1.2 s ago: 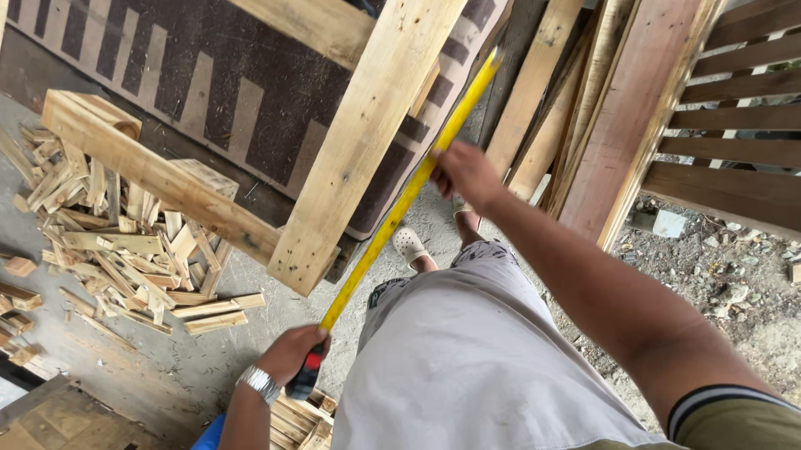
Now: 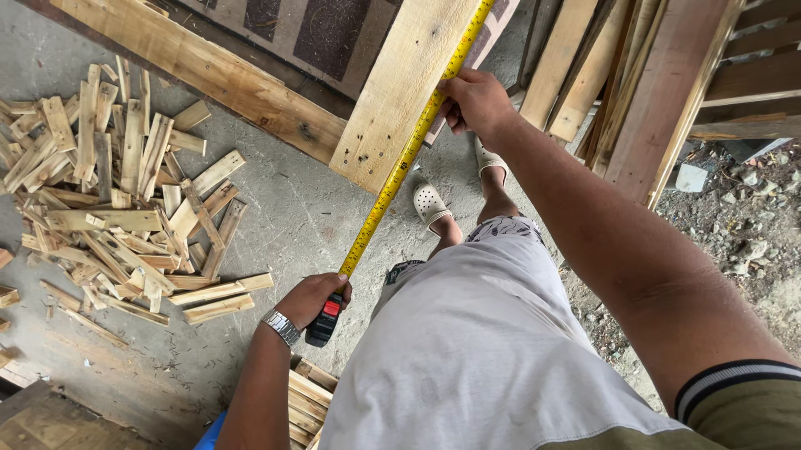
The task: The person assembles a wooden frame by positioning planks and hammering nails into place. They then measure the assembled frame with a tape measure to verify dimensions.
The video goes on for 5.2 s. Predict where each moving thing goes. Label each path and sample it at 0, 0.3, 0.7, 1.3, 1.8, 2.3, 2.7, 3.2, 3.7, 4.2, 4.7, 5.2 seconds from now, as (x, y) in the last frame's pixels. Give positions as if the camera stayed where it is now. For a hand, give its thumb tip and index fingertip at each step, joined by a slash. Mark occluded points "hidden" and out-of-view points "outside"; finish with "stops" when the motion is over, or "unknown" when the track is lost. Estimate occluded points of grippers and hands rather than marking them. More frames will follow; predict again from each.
black and red tape measure with yellow blade: (325, 320) (326, 320) (326, 319) (327, 320) (328, 320) (330, 320) (330, 314) (333, 313) (333, 312) (345, 288) (395, 249) (467, 149)
right hand: (444, 82)/(434, 92) (443, 82)/(433, 92) (443, 82)/(434, 91) (441, 82)/(433, 92) (440, 83)/(431, 92) (439, 86)/(430, 93) (439, 88)/(431, 94) (439, 90)/(432, 97) (439, 88)/(433, 96) (439, 90)/(431, 96) outside/(529, 4) outside

